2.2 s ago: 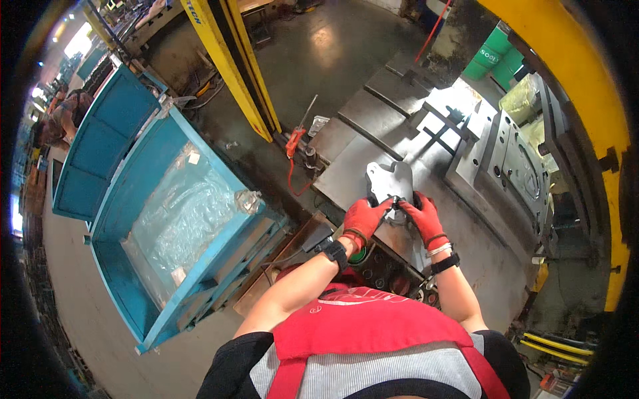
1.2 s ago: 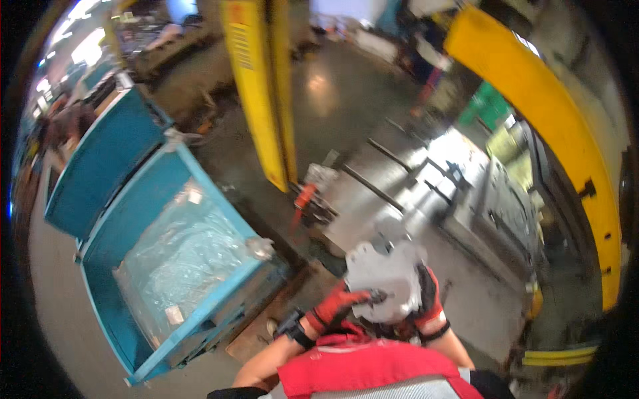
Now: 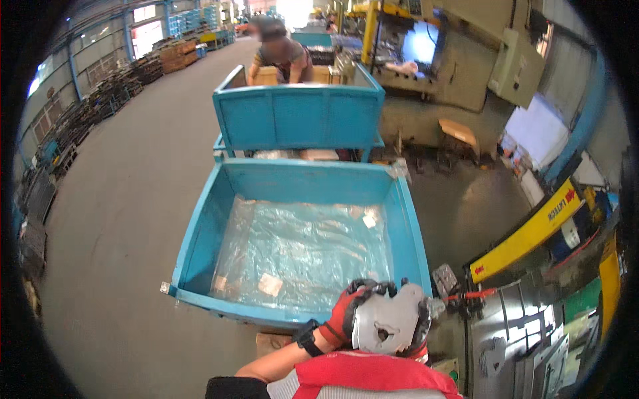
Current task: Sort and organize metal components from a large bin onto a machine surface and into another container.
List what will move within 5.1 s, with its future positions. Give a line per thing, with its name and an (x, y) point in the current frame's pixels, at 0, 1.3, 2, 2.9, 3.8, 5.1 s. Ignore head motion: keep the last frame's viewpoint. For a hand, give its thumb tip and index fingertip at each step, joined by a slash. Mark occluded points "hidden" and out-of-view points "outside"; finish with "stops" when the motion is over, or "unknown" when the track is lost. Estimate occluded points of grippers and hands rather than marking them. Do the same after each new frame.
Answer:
stack of gray punched metal plates: (389, 319) (421, 300) (399, 285) (416, 305) (382, 241) (373, 220)
left hand: (368, 289)/(377, 286) (413, 292)/(418, 291) (391, 287)/(394, 287) (411, 303)/(413, 299) (372, 241)/(374, 241) (372, 223)/(365, 227)
right hand: (414, 301)/(404, 282) (448, 290)/(440, 281) (432, 268)/(417, 264) (445, 293)/(441, 283) (424, 269)/(437, 265) (416, 290)/(430, 288)

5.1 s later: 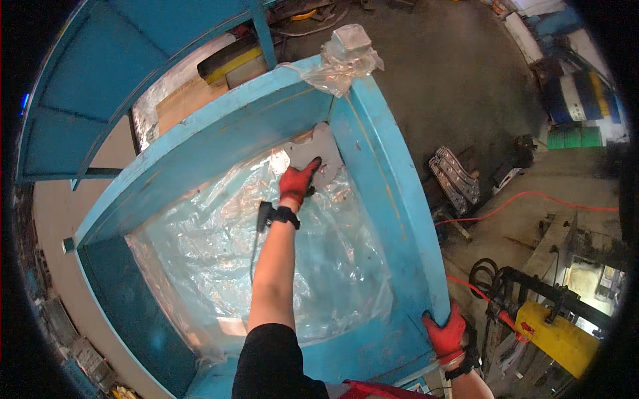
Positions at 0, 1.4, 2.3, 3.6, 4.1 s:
left hand: (316, 162)/(307, 167) (329, 284)/(332, 281) (341, 350)/(330, 337) (338, 354)/(331, 342) (394, 391)/(399, 378)
right hand: (425, 317)/(446, 299) (427, 295)/(445, 281) (424, 312)/(447, 281) (431, 344)/(447, 318) (464, 374)/(483, 353)

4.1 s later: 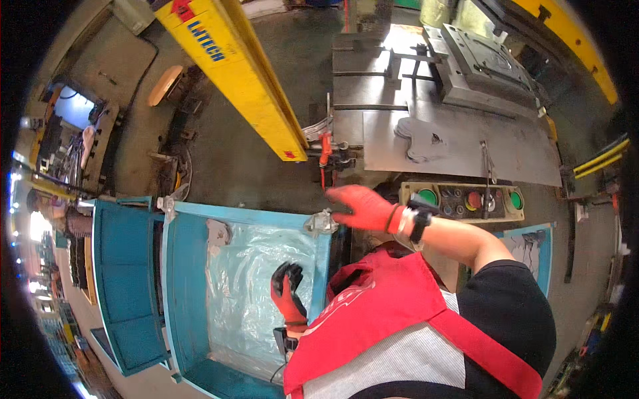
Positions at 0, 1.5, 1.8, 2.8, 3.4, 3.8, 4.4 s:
stack of gray punched metal plates: (420, 140) (397, 164) (402, 162) (363, 255) (341, 266) (311, 266) (223, 275)
left hand: (287, 276)/(287, 267) (395, 182)/(401, 178) (404, 178)/(409, 175) (328, 246)/(328, 229) (316, 269)/(304, 257) (309, 273)/(314, 260) (230, 285)/(230, 274)
right hand: (338, 217)/(332, 192) (417, 158)/(422, 150) (420, 155)/(421, 162) (375, 194)/(359, 199) (345, 211)/(323, 214) (308, 214)/(294, 221) (260, 206)/(256, 198)

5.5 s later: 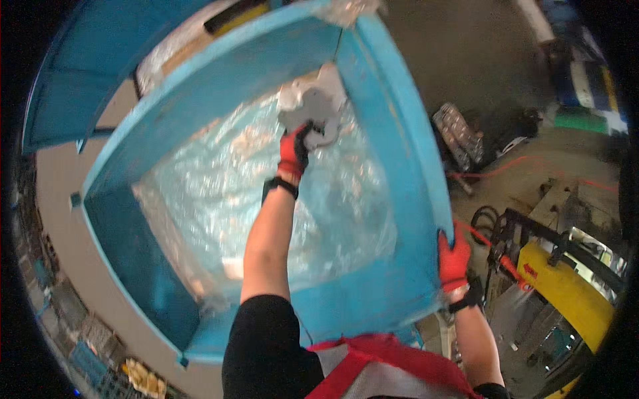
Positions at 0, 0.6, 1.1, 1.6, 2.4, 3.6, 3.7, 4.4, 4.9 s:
stack of gray punched metal plates: (312, 116) (209, 293) (286, 123) (322, 88) (329, 92) stops
left hand: (310, 131)/(306, 120) (188, 265)/(202, 247) (269, 124)/(279, 118) (313, 95)/(315, 90) (333, 134)/(330, 118) (356, 194)/(357, 193) (340, 233)/(341, 227) (279, 354)/(261, 336) (179, 354)/(166, 360)
right hand: (441, 233)/(449, 221) (439, 214)/(449, 204) (435, 225)/(442, 218) (433, 238)/(446, 225) (441, 238)/(450, 225) (442, 215)/(448, 212) (439, 208)/(447, 202) (442, 261)/(466, 236) (449, 236)/(469, 212)

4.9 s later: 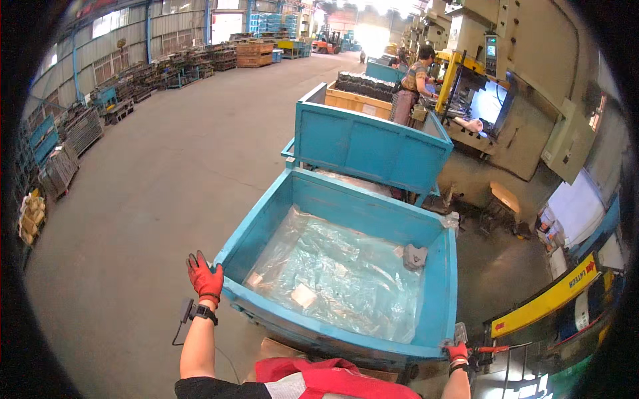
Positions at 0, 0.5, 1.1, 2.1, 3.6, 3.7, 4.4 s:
left hand: (218, 268)/(197, 254) (214, 264)/(204, 263) (215, 264)/(211, 267) (309, 313)/(313, 308) outside outside outside
right hand: (441, 347)/(456, 340) (403, 344)/(413, 338) (390, 340)/(393, 343) (349, 377)/(354, 372) outside outside outside

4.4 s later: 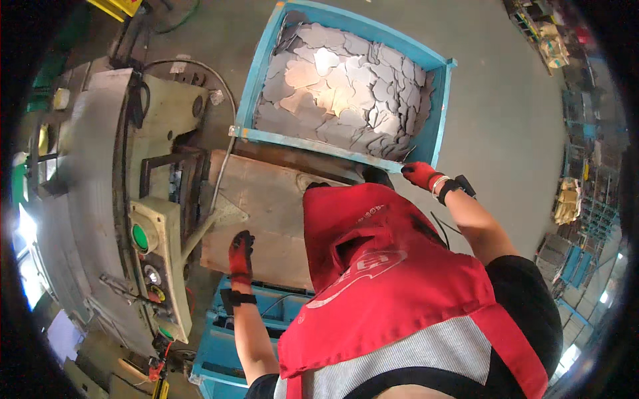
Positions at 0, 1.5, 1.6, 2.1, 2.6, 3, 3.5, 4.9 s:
bunch of flat gray metal blanks: hidden (388, 155) (387, 156) (367, 147) (362, 149) (360, 149) (371, 137) (74, 169)
left hand: (245, 238)/(246, 232) (297, 139)/(273, 150) (297, 140)/(274, 149) (296, 140)/(274, 150) (299, 139)/(276, 148) (300, 137)/(276, 147) (298, 139)/(276, 148) (243, 267)/(245, 257)
right hand: (403, 174)/(403, 174) (389, 157)/(387, 144) (390, 155)/(389, 145) (373, 149)/(370, 140) (367, 151)/(368, 138) (364, 150)/(362, 141) (377, 133)/(374, 133) (67, 150)/(69, 152)

